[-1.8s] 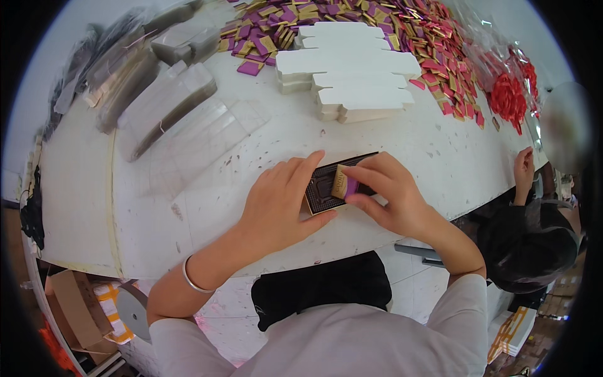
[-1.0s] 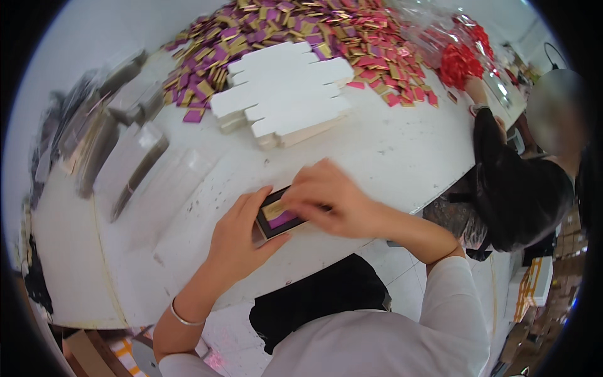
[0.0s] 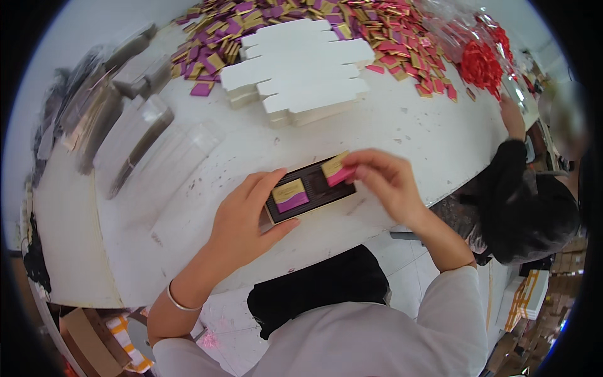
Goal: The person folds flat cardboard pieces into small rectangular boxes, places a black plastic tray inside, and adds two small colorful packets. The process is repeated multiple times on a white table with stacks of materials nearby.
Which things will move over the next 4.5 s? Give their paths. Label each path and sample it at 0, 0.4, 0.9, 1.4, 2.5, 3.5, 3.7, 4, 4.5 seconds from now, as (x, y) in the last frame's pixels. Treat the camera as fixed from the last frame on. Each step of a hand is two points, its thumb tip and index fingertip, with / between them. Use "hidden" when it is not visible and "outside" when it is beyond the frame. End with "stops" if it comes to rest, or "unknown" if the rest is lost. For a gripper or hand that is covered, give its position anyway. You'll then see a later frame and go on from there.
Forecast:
gold box with black tray inside: (310, 189) (304, 195) (307, 195) (406, 143) (494, 119) hidden hidden hidden hidden
purple and gold packet: (290, 195) (294, 198) (294, 200) (394, 141) hidden hidden hidden hidden hidden
pink and gold packet: (338, 169) (338, 184) (328, 187) (422, 145) hidden hidden hidden hidden hidden
white and gold foldable cardboard box: (297, 66) (297, 66) (297, 66) (297, 66) (299, 43) (304, 213) (304, 207) (305, 224) (301, 246)
left hand: (291, 221)/(283, 170) (296, 223)/(287, 174) (298, 227)/(288, 176) (281, 217)/(266, 171) (234, 227)/(229, 206) (305, 269)/(297, 256) (300, 244)/(294, 237) (304, 258)/(297, 236) (279, 218)/(287, 206)
right hand: (358, 167)/(348, 160) (341, 185)/(333, 181) (331, 191)/(337, 178) (417, 167)/(421, 141) (330, 70)/(322, 67) (328, 261)/(322, 247) (328, 239)/(327, 235) (318, 250)/(302, 234) (346, 261)/(340, 248)

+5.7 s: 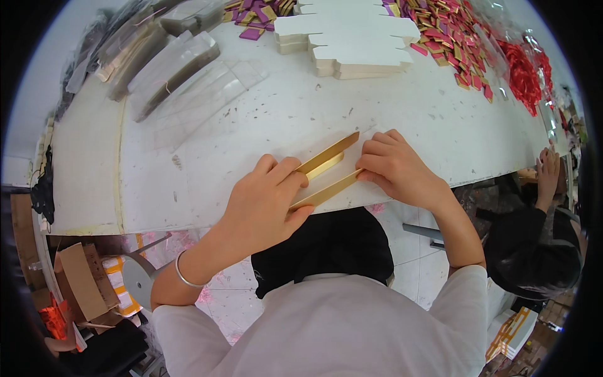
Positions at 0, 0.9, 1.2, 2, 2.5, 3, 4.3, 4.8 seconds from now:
white and gold foldable cardboard box: (318, 177) (343, 161) (343, 163) (339, 157) (341, 157) (342, 158) (319, 164) (322, 162)
left hand: (304, 209)/(299, 188) (330, 213)/(331, 204) (346, 211)/(343, 207) (343, 196)/(340, 171) (340, 205)/(340, 200) (327, 211)/(325, 207) (323, 212)/(320, 207) (331, 208)/(334, 205)
right hand: (361, 180)/(363, 172) (358, 213)/(369, 206) (359, 217)/(363, 204) (348, 207)/(354, 175) (353, 208)/(352, 196) (350, 220)/(351, 212) (347, 202)/(357, 194) (358, 207)/(357, 193)

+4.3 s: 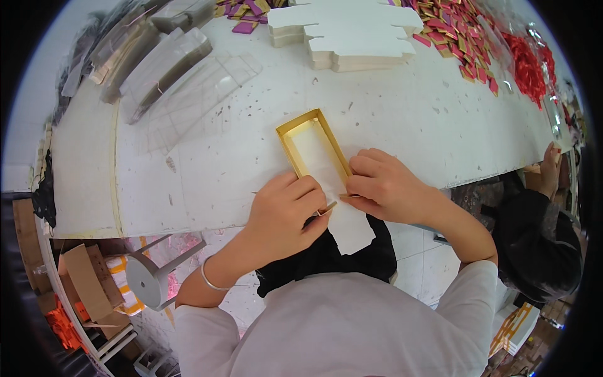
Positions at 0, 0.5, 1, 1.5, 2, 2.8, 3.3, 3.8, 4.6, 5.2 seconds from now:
white and gold foldable cardboard box: (318, 162) (322, 161) (321, 158) (320, 158) (321, 154) (340, 149) (359, 141) (367, 140) (366, 144) (371, 133)
left hand: (323, 212)/(320, 207) (332, 209)/(335, 205) (334, 206)/(331, 201) (318, 183)/(326, 166) (325, 206)/(322, 193) (311, 188)/(317, 110) (322, 175)/(316, 112) (242, 181)/(229, 166) (239, 153)/(227, 137) (215, 181)/(198, 158)
right hand: (349, 202)/(358, 193) (360, 207)/(358, 194) (362, 213)/(343, 208) (342, 200)/(347, 180) (343, 203)/(337, 192) (378, 176)/(359, 162) (380, 174)/(371, 131) (379, 175)/(384, 133) (377, 169)/(379, 151) (395, 171)/(399, 143)

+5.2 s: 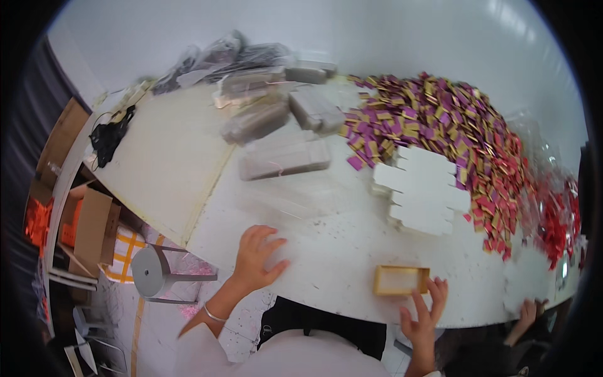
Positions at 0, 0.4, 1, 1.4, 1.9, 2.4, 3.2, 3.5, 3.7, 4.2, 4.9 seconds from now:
clear plastic bag: (259, 57) (259, 57) (259, 57) (245, 54) (288, 25) (320, 105) outside (127, 108) (150, 168) stops
stack of black plastic trays: hidden hidden (250, 67) (235, 61) (275, 60) (261, 84) (374, 192) (374, 192) (374, 192) (349, 147) (371, 152)
stack of black plastic trays: hidden hidden (271, 67) (252, 58) (331, 54) (319, 113) (403, 137) (403, 137) (403, 137) (369, 87) (450, 188)
left hand: (286, 262)/(285, 243) (299, 298)/(306, 276) (267, 220)/(265, 208) (214, 169)/(215, 166) (239, 105)/(272, 106) (216, 68)/(220, 69) unknown
right hand: (402, 306)/(412, 290) (396, 199)/(386, 185) (287, 70)/(298, 72) (259, 34)/(259, 43) outside (405, 103)/(400, 105) (381, 219)/(432, 179) (386, 252)/(428, 214) (374, 209)/(430, 158) (365, 80)/(387, 45) (456, 218)/(496, 171)

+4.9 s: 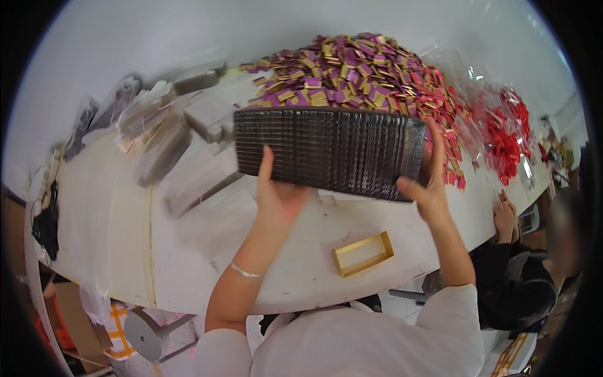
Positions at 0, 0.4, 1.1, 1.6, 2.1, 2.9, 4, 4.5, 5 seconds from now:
stack of black plastic trays: (281, 144) (267, 107) (256, 224) (283, 207) (282, 200) (276, 188) (262, 182) (259, 145) (254, 128)
stack of black plastic trays: (377, 156) (309, 214) (443, 182) (421, 170) (432, 166) (433, 174) (442, 194) (299, 201) (276, 215)
left hand: (264, 145)/(287, 138) (216, 130)/(228, 113) (250, 256)/(230, 225) (280, 237)/(266, 211) (276, 231)/(258, 201) (265, 207)/(224, 178) (263, 213)/(229, 175) (248, 173)/(230, 141) (274, 256)/(238, 204)
right hand: (394, 181)/(424, 118) (335, 233)/(322, 181) (450, 204)/(452, 181) (421, 191)/(445, 152) (429, 189)/(441, 168) (416, 217)/(451, 194) (431, 225)/(448, 202) (328, 242)/(327, 194) (326, 227)/(319, 210)

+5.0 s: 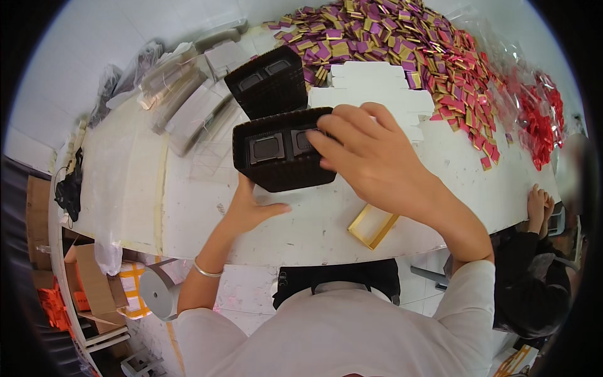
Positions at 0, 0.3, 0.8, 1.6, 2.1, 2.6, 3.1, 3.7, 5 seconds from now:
white and gold foldable cardboard box: (375, 221) (375, 221) (375, 221) (373, 217) (363, 216) (361, 209) (362, 204) (375, 179) (380, 187)
stack of black plastic trays: (285, 151) (277, 123) (272, 118) stops
single black plastic tray: (285, 141) (266, 95) (453, 172) (374, 213) (363, 212) (361, 207) (360, 202) (374, 177) (381, 187)
left hand: (284, 202)/(251, 146) (284, 161)/(253, 123) (335, 225)/(309, 182) (344, 227)/(360, 192) (333, 226)/(359, 192) (335, 228)/(357, 188) (338, 226)/(355, 196) (359, 208)/(352, 191) (359, 208)/(364, 167)
right hand: (337, 165)/(328, 141) (306, 108)/(313, 98) (467, 179)/(446, 166) (398, 230)/(392, 204) (400, 235)/(387, 221) (389, 231)/(382, 210) (379, 227)/(374, 201) (425, 117)/(426, 107) (372, 186)/(367, 176)

